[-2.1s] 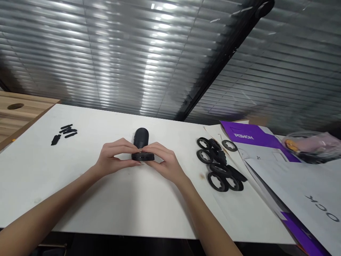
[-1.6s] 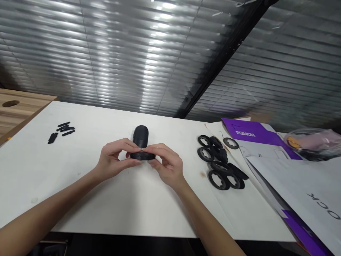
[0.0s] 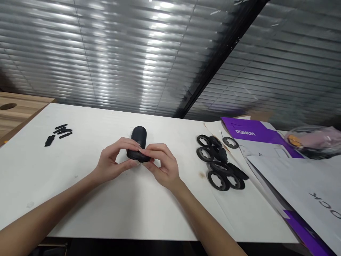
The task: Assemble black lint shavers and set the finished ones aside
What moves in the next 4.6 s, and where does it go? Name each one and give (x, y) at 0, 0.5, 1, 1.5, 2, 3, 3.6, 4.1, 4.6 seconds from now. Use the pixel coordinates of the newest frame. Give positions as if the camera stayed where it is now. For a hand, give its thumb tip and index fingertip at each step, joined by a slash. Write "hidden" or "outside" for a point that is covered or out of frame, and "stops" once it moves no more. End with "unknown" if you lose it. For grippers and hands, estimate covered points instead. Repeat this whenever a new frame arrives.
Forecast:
black plastic ring: (139, 156) (137, 150) (142, 157) (143, 157) stops
left hand: (136, 161)/(139, 150) (127, 147)/(138, 134) (132, 147)/(145, 146) (142, 157)/(145, 147) (143, 155)/(148, 147) (146, 169)/(148, 141) (146, 168)/(149, 145) stops
right hand: (144, 161)/(138, 152) (144, 164)/(153, 138) (144, 168)/(138, 141) (138, 173)/(139, 143) (141, 176)/(141, 147) (149, 154)/(140, 141) (146, 145)/(145, 150) stops

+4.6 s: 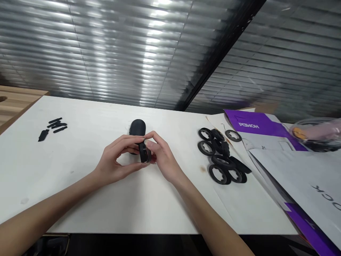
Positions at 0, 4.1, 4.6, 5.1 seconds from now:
black plastic ring: (144, 151) hidden hidden (33, 113)
black lint shaver body: (137, 129) (137, 129) (126, 130) (127, 136)
black shaver head cap: (221, 161) (245, 173) (236, 155) (150, 126)
right hand: (144, 138)/(143, 145) (232, 167)/(232, 164) (222, 160)/(220, 158) (153, 129)/(154, 138)

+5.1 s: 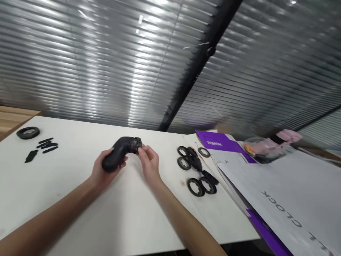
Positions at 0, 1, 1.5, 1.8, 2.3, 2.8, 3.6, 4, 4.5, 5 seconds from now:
black lint shaver body: (117, 154) (112, 186) (112, 188) (111, 190) (113, 191) (114, 191) (117, 192) (118, 193) (114, 170) (118, 168)
black shaver head cap: (136, 145) (135, 154) (131, 155) (131, 158) (131, 158) (132, 157) (130, 156) (130, 154) (139, 149) (134, 153)
left hand: (112, 147)/(119, 143) (127, 152)/(132, 165) (129, 150)/(137, 160) (128, 151)/(133, 168) (129, 152)/(135, 164) (131, 152)/(134, 168) (131, 151)/(137, 161) (131, 152)/(138, 159) (118, 143)/(121, 141) (125, 153)/(123, 140)
right hand: (139, 148)/(141, 156) (134, 159)/(132, 144) (130, 162)/(129, 146) (129, 163)/(127, 148) (131, 162)/(126, 149) (132, 160)/(127, 151) (130, 158)/(128, 151) (130, 157)/(128, 150) (141, 148)/(135, 140) (138, 154)/(132, 141)

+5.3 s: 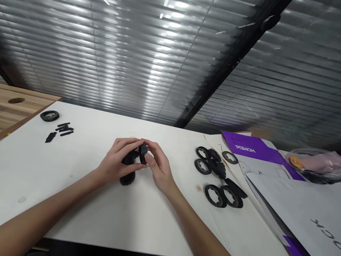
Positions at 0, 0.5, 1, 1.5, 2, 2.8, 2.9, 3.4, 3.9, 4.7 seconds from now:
black lint shaver body: (128, 168) (128, 168) (128, 168) (128, 168) (128, 168) (128, 168) (128, 168) (128, 168) (125, 173) (133, 182)
black shaver head cap: (143, 153) (141, 152) (142, 152) (141, 154) (140, 155) (143, 157) (143, 157) (144, 158) (152, 154) (143, 158)
left hand: (144, 161)/(146, 142) (142, 161)/(143, 144) (142, 164)/(144, 144) (141, 166)/(143, 146) (139, 164)/(146, 146) (141, 166)/(145, 148) (141, 165)/(146, 149) (143, 171)/(149, 148) (134, 164)/(137, 143) (136, 140)/(147, 158)
right hand: (147, 153)/(141, 141) (143, 152)/(141, 141) (144, 154)/(137, 144) (142, 157)/(137, 145) (141, 157)/(138, 149) (142, 160)/(139, 145) (142, 161)/(139, 147) (144, 148)/(142, 150) (154, 137)/(147, 151) (144, 150)/(136, 150)

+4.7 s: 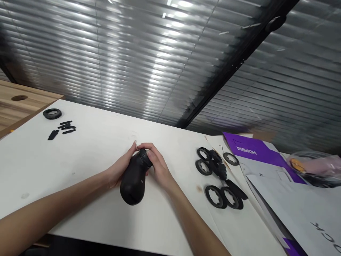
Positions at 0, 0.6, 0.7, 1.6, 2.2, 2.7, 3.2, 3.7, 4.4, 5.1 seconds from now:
black lint shaver body: (134, 181) (132, 170) (131, 169) (137, 177) (135, 178) (135, 176) (138, 175) (140, 178) (138, 178) (136, 175)
black shaver head cap: (145, 157) (153, 157) (154, 157) (155, 162) (150, 164) (152, 164) (157, 162) (158, 164) (155, 164) (152, 164)
left hand: (138, 140)/(148, 158) (144, 149)/(149, 161) (144, 149)/(150, 158) (147, 152)/(151, 163) (143, 154)/(148, 172) (144, 154)/(147, 173) (146, 151)/(150, 162) (149, 154)/(151, 157) (148, 153)/(152, 164) (146, 150)/(150, 169)
right hand: (146, 149)/(137, 149) (150, 151)/(145, 146) (152, 150)/(146, 147) (163, 139)/(144, 144) (150, 156)/(138, 156) (151, 155)/(138, 154) (155, 152)/(141, 149) (153, 151)/(140, 153) (152, 152)/(139, 155) (151, 156)/(138, 156)

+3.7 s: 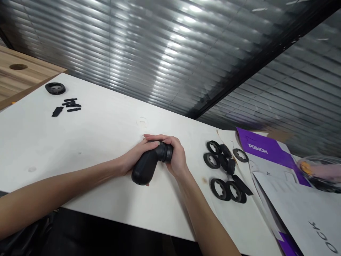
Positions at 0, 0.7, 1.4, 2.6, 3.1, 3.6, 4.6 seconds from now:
black lint shaver body: (147, 164) (146, 164) (145, 161) (135, 147) (137, 147) (140, 151) (150, 146)
black shaver head cap: (168, 153) (164, 153) (161, 152) (154, 135) (153, 136) (156, 138) (150, 127)
left hand: (159, 141)/(159, 144) (156, 140)/(160, 152) (154, 137)/(157, 156) (147, 126)/(149, 131) (147, 126)/(149, 133) (152, 129)/(152, 132) (156, 143)/(149, 134)
right hand: (163, 139)/(149, 140) (162, 140)/(147, 142) (161, 143)/(146, 142) (151, 138)/(150, 138) (150, 143)/(152, 129) (156, 140)/(154, 133) (163, 132)/(156, 129)

